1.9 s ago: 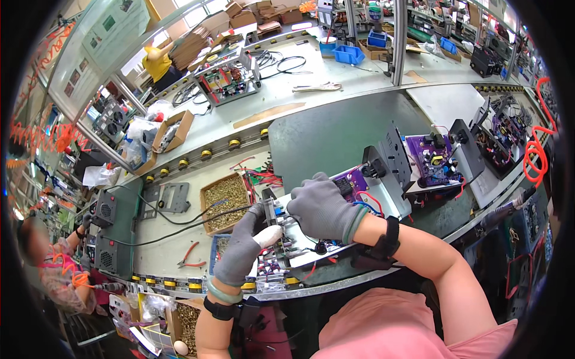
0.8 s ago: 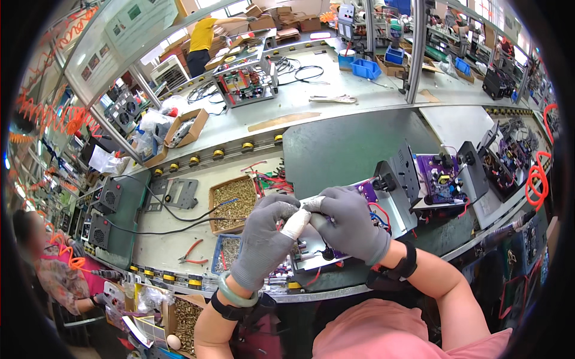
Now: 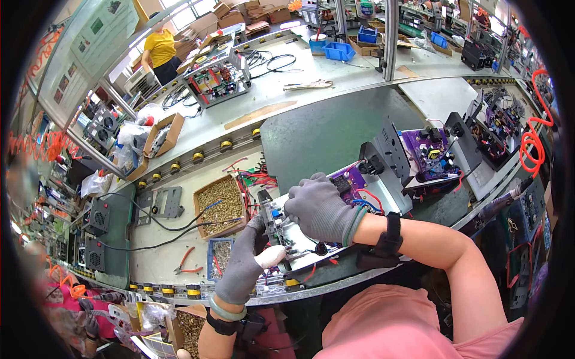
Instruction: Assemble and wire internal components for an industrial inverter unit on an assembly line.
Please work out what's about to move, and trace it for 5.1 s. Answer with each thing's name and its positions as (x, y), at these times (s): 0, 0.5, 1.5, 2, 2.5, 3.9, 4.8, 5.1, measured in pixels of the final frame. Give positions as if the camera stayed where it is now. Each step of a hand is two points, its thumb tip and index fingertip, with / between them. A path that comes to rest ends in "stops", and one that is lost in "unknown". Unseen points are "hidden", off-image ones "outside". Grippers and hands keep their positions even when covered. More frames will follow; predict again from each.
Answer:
inverter chassis with purple circuit board: (334, 207) (335, 210) (336, 211) (335, 211) (346, 215) (338, 211) stops
thin wire harness with white connectors: hidden hidden (262, 250) (235, 223) (301, 233) (314, 178) stops
left hand: (284, 246)/(276, 213) (287, 245)/(277, 213) (263, 252)/(260, 245) (247, 240)/(246, 231) (291, 260)/(293, 246) (315, 205)/(311, 203) (320, 209)/(304, 205) (318, 213)/(307, 160)
right hand: (299, 215)/(300, 216) (299, 224)/(296, 220) (406, 208)/(399, 194) (403, 208)/(396, 197) (316, 221)/(298, 192) (366, 194)/(363, 182) stops

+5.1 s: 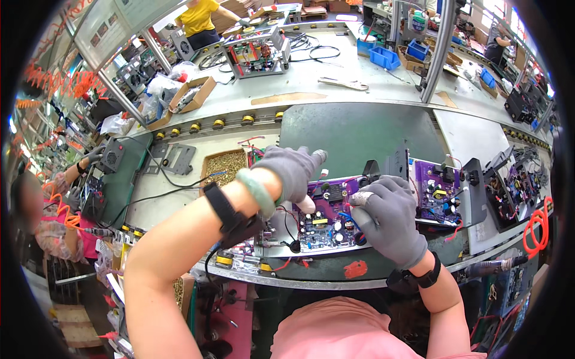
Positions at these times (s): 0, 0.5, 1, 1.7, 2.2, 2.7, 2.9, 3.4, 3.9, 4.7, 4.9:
thin wire harness with white connectors: (316, 180) (336, 182) (273, 186) (277, 194) (279, 191) hidden hidden hidden hidden hidden hidden
left hand: (307, 213)/(314, 158) (329, 182)/(338, 169) (268, 183)/(270, 186) (273, 210)/(261, 193) (238, 192)/(250, 190) (284, 174)/(282, 169) (286, 166)/(285, 161) (275, 167)/(274, 162) (250, 183)/(251, 177) (269, 233)/(279, 242) (226, 212)/(238, 196)
right hand: (358, 209)/(358, 202) (340, 211)/(338, 202) (279, 192)/(282, 190) (287, 197)/(290, 196) (305, 210)/(300, 184) (351, 217)/(353, 207) (344, 223)/(348, 212) (342, 222)/(348, 212) (346, 217)/(348, 208) (259, 225)/(248, 209) (271, 192)/(262, 185)

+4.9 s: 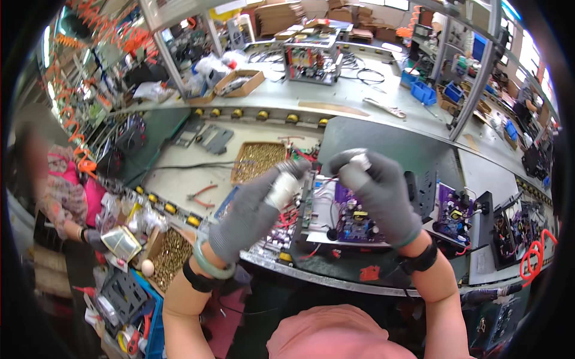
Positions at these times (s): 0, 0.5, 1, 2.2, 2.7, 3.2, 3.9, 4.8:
red jumper wire with black ends: hidden (294, 163) (322, 166) (393, 207) (394, 203) (371, 200) (383, 225) (388, 203)
red jumper wire with black ends: hidden (278, 215) (277, 173) (365, 184) (361, 186) (366, 195) (369, 189) (363, 184)
left hand: (289, 181)/(298, 172) (279, 218)/(273, 213) (269, 186)/(268, 182) (366, 204)/(363, 201) (367, 200)/(373, 198) (371, 211)/(370, 209) (367, 207)/(368, 203) (369, 204)/(366, 202)
right hand: (342, 169)/(332, 163) (307, 175)/(303, 161) (332, 183)/(323, 169) (387, 209)/(386, 205) (384, 212)/(385, 209) (387, 221)/(385, 212) (384, 214)/(385, 212) (393, 194)/(391, 191)

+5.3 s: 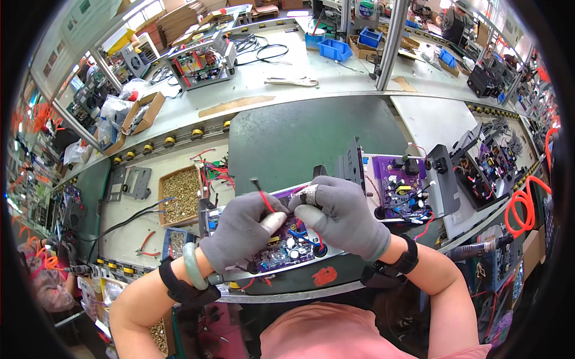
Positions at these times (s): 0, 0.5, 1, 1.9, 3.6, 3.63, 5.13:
red jumper wire with black ends: (267, 201) (282, 218) (295, 217) (319, 191) (313, 195) (314, 194) (304, 200)
left hand: (281, 217)/(278, 213) (287, 224)/(284, 214) (283, 223)/(286, 214) (308, 205)/(302, 204) (311, 206)/(301, 198) (310, 207)/(300, 198) (305, 203)/(298, 204)
right hand: (298, 209)/(300, 206) (298, 211)/(294, 205) (304, 208)/(303, 198) (339, 200)/(340, 179) (336, 200)/(335, 180) (337, 199)/(335, 180) (328, 203)/(331, 179)

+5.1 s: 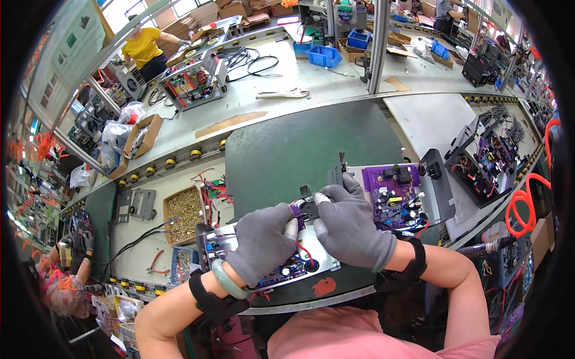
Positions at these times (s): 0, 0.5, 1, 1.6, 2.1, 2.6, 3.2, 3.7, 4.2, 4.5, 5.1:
inverter chassis with purple circuit board: (274, 247) (197, 258) stops
inverter chassis with purple circuit board: (395, 197) (395, 197) (371, 210) (323, 211) stops
green conveyor pallet: (314, 187) (314, 187) (316, 188) (282, 195) (282, 200) stops
red jumper wire with black ends: (297, 216) hidden hidden (212, 237) stops
left hand: (295, 222)/(289, 223) (324, 210)/(319, 191) (334, 227)/(325, 179) (297, 255)/(280, 211) (297, 250)/(282, 214) (295, 249)/(281, 215) (294, 250)/(280, 216) (292, 248)/(279, 210) (330, 244)/(337, 220) (338, 210)/(336, 187) (358, 216)/(354, 209)
right hand: (318, 221)/(319, 197) (356, 216)/(346, 194) (413, 223)/(425, 200) (377, 160)/(378, 133) (335, 167)/(328, 163) (346, 174)/(342, 173) (354, 166)/(353, 167) (349, 174)/(349, 169) (349, 251)/(343, 245) (357, 212)/(357, 204) (359, 205)/(361, 200)

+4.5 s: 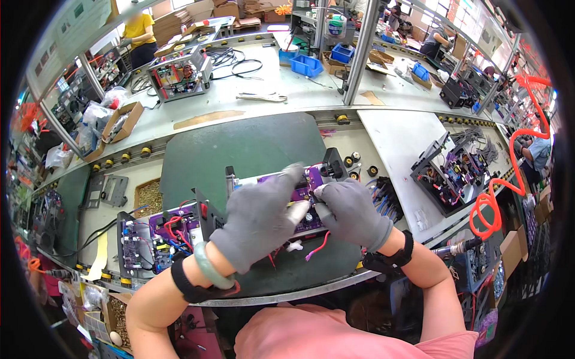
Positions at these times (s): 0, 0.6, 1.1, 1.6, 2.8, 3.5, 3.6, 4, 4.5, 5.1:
left hand: (304, 197)/(303, 177) (323, 210)/(320, 202) (314, 227)/(305, 205) (314, 255)/(309, 244) (303, 256)/(301, 253) (319, 222)/(322, 232) (316, 219)/(319, 229) (318, 225)/(317, 232) (328, 273)/(329, 266) (277, 265)/(270, 256)
right hand: (322, 205)/(322, 197) (324, 198)/(326, 194) (320, 190)/(324, 194) (314, 201)/(314, 201) (318, 199)/(322, 197) (322, 233)/(329, 227) (321, 230)/(328, 223) (325, 231)/(327, 226) (317, 188)/(327, 189) (322, 192)/(329, 194)

